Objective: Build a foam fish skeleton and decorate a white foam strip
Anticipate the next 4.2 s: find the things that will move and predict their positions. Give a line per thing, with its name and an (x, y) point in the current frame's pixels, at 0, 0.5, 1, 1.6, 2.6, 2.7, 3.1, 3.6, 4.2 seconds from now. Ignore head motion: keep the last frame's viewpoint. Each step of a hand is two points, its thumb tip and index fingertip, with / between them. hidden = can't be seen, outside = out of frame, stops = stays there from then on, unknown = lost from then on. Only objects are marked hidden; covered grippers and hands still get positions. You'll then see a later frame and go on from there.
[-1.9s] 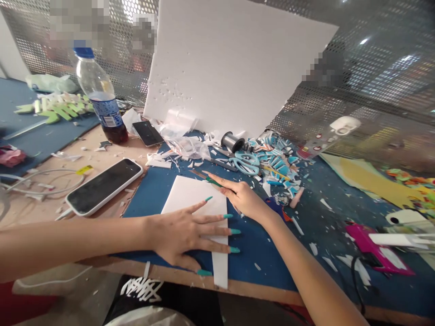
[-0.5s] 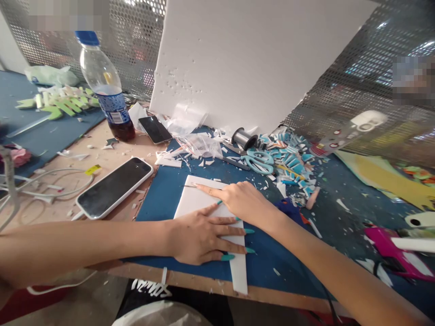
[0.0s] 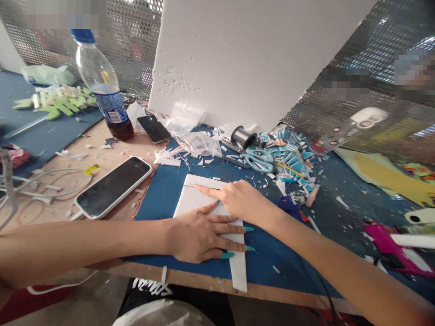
white foam sheet: (213, 220) (213, 220) (213, 220) (213, 220) (213, 220) (213, 220) (213, 220) (214, 225) (207, 228)
white foam strip: hidden hidden hidden hidden (219, 188) (219, 188) (219, 188) (223, 188) (228, 187)
green craft knife: (205, 191) (206, 191) (209, 192) (227, 195) (276, 196) (282, 196) (244, 176) (245, 174) (244, 177)
left hand: (226, 256)/(246, 250) (227, 253)/(245, 248) (226, 257)/(247, 254) (227, 258)/(247, 254) (226, 259)/(248, 257) (226, 259)/(249, 257) (226, 259)/(247, 255) (226, 266)/(240, 224) (211, 245)/(216, 188)
right hand: (225, 194)/(196, 182) (226, 193)/(200, 185) (228, 195)/(205, 186) (255, 197)/(222, 191) unknown

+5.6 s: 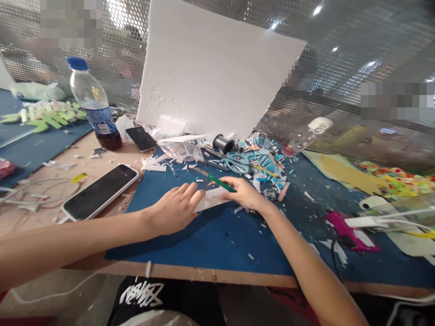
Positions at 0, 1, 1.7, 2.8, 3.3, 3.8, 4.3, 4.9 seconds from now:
white foam strip: (211, 198) (193, 209) (191, 212) stops
grey marker pen: (217, 167) hidden (212, 201) (218, 178) (214, 179) (214, 180) (212, 180) (210, 181)
left hand: (196, 213)/(200, 197) (203, 252)/(214, 217) (195, 197)/(196, 196) (195, 250)/(214, 212) (197, 248)/(206, 217) stops
right hand: (217, 194)/(212, 183) (211, 165)/(201, 156) (207, 209)/(204, 217) (224, 163)/(211, 169) (197, 168)/(210, 182) (196, 170)/(209, 184) stops

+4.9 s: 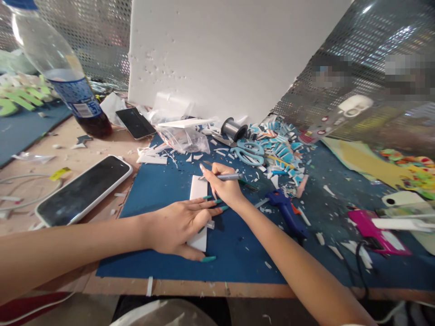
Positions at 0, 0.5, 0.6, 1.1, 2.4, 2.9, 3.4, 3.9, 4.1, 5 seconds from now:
right hand: (202, 168)/(217, 183) (198, 172)/(216, 186) (201, 169)/(217, 184) (204, 165)/(219, 181) (206, 165)/(220, 182) (204, 165)/(219, 180) (206, 166)/(221, 181) (209, 168)/(223, 182) (211, 170)/(224, 182) (205, 165)/(220, 181)

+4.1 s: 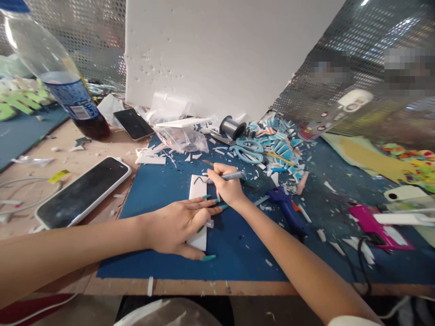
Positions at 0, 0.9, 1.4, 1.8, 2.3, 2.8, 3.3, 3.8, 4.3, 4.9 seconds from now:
right hand: (209, 169)/(223, 181) (203, 164)/(218, 180) (207, 166)/(221, 180) (210, 168)/(224, 180) (210, 171)/(225, 181) (199, 171)/(214, 183) (197, 173)/(213, 185) (201, 171)/(219, 184) (209, 171)/(224, 182) (207, 164)/(219, 182)

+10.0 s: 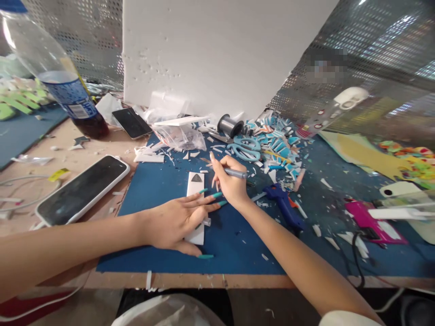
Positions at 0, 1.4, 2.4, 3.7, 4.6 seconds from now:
white foam strip: (195, 207) (210, 194) (205, 193) stops
grey marker pen: (228, 171) (229, 192) (226, 181) stops
small marker cap: (207, 221) (174, 175) (174, 181) (180, 192) (180, 192)
left hand: (205, 260)/(212, 223) (190, 200)/(190, 180) (184, 202)/(180, 185) (186, 205)/(187, 191) (186, 204)/(187, 193)
right hand: (212, 159)/(217, 174) (217, 206)/(223, 195) (205, 172)/(220, 187) (202, 177)/(219, 191) (204, 172)/(219, 189)

